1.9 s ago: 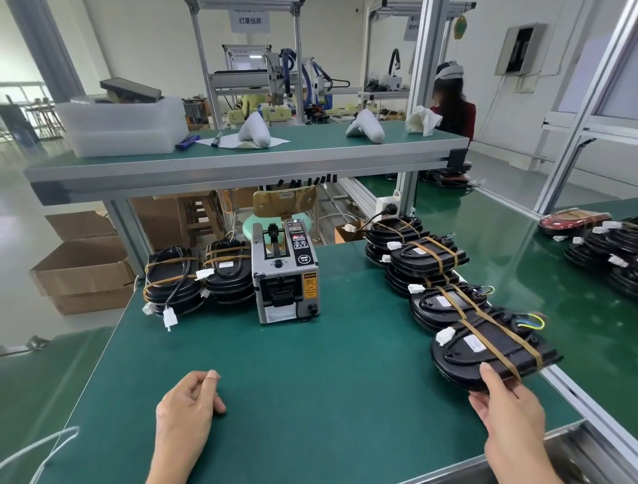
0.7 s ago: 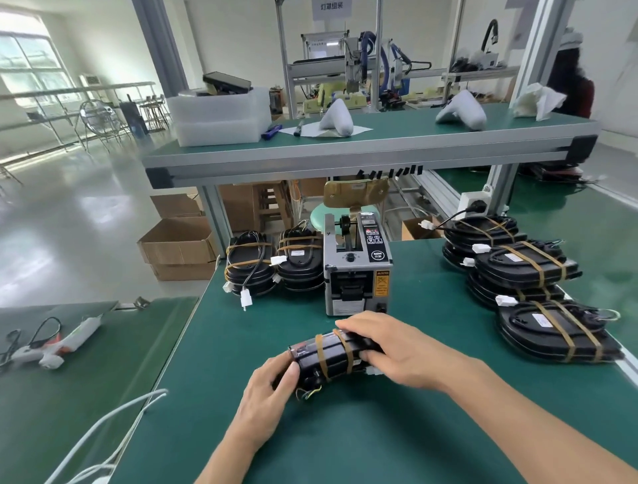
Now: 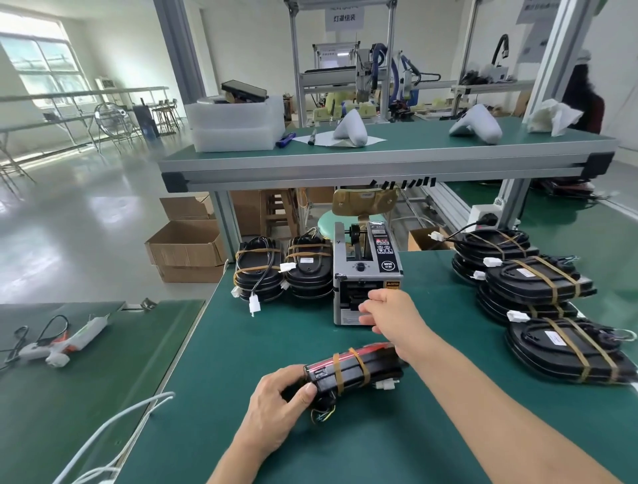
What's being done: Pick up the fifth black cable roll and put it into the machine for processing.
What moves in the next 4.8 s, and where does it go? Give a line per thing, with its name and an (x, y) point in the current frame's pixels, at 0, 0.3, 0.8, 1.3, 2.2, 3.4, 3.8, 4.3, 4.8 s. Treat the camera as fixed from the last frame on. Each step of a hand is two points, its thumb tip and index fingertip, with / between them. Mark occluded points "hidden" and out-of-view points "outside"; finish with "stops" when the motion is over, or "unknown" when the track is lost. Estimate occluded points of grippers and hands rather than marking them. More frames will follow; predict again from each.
right hand: (368, 305)/(368, 291) (370, 303)/(375, 288) (368, 302)/(366, 298) (362, 303)/(363, 298) (359, 297)/(363, 301) (329, 380)/(334, 394) stops

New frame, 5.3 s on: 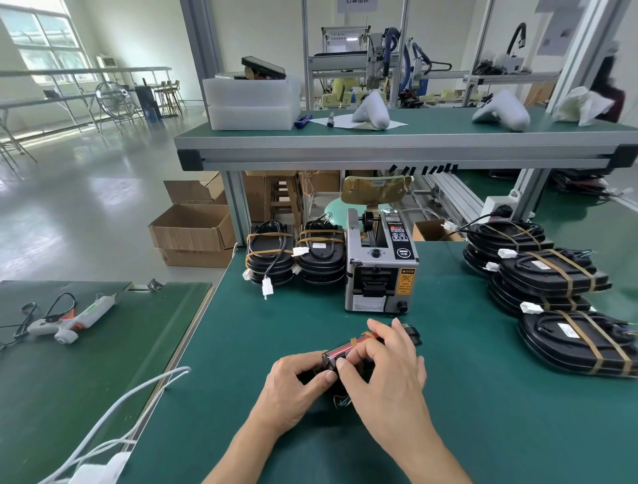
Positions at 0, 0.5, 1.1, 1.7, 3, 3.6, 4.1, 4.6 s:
small piece of black tape: hidden hidden hidden hidden (422, 314) (405, 332) (405, 333) hidden
right hand: (339, 359)/(349, 372) (344, 357)/(352, 368) (353, 351)/(360, 350) (384, 290)/(382, 286) (424, 318)/(425, 320) (402, 338)/(404, 340) (404, 339)/(404, 338) (402, 336)/(401, 336)

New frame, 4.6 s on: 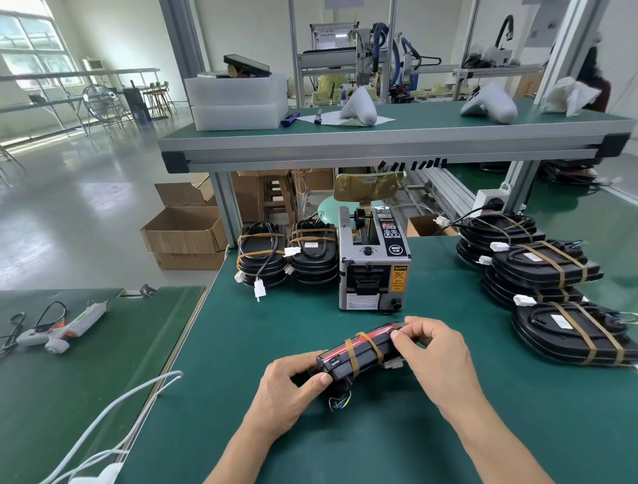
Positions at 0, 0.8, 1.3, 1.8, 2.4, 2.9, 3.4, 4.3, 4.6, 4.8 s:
black oval cable unit with red stripe and rubber bands: (361, 355) (361, 356) (361, 354) (362, 338) (338, 350) stops
left hand: (330, 365)/(336, 356) (330, 365)/(336, 357) (330, 366)/(336, 359) (325, 368)/(326, 335) (334, 375)/(326, 365) (336, 375)/(326, 365) (335, 376)/(325, 366) stops
right hand: (395, 334)/(395, 334) (395, 329)/(404, 332) (390, 325)/(393, 322) (381, 314)/(404, 294) (377, 289)/(376, 285) (374, 290)/(371, 288) (375, 277)/(370, 278) (374, 317)/(374, 321) stops

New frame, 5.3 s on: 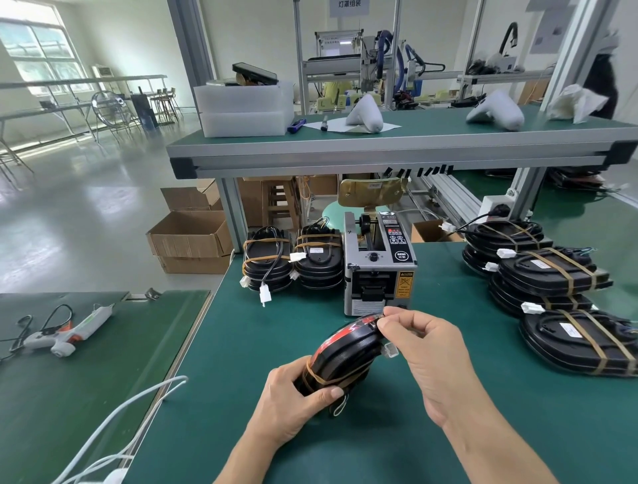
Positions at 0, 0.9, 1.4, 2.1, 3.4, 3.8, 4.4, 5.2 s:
black oval cable unit with red stripe and rubber bands: (343, 357) (342, 358) (344, 358) (341, 356) (359, 363) (362, 371) stops
left hand: (341, 385)/(327, 377) (342, 385)/(328, 373) (342, 385)/(327, 375) (337, 381)/(328, 376) (342, 387)/(334, 355) stops
right hand: (379, 325)/(380, 330) (372, 320)/(376, 321) (393, 321)/(390, 314) (375, 302)/(349, 324) (384, 288)/(381, 287) (378, 292)/(380, 286) (378, 283)/(384, 287) (346, 361)/(348, 371)

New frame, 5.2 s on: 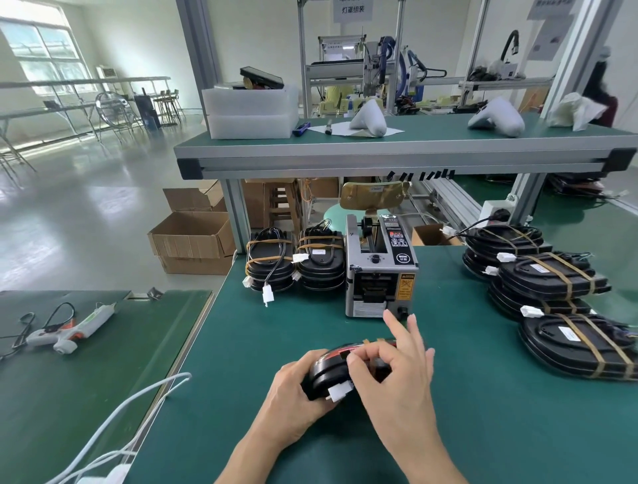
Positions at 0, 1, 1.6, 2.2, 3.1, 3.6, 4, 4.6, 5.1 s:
right hand: (348, 360)/(350, 370) (352, 356)/(354, 372) (354, 359)/(355, 374) (354, 363)/(355, 376) (353, 360)/(355, 376) (353, 360)/(359, 374) (346, 360)/(367, 362) (368, 348)/(368, 337) (392, 303)/(389, 309)

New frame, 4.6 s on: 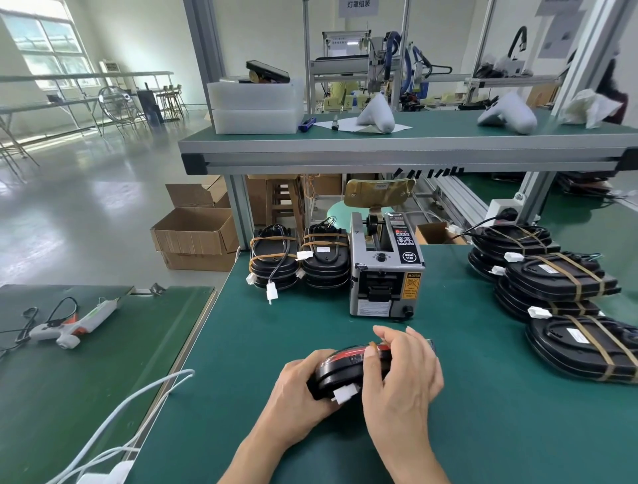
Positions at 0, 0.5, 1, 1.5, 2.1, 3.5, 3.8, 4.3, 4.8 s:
right hand: (374, 348)/(374, 336) (398, 303)/(395, 308) (386, 288)/(388, 288) (385, 281)/(391, 285) (383, 281)/(391, 287) (426, 351)/(426, 351) (427, 350)/(427, 344) (425, 345)/(427, 336) (427, 343)/(428, 335)

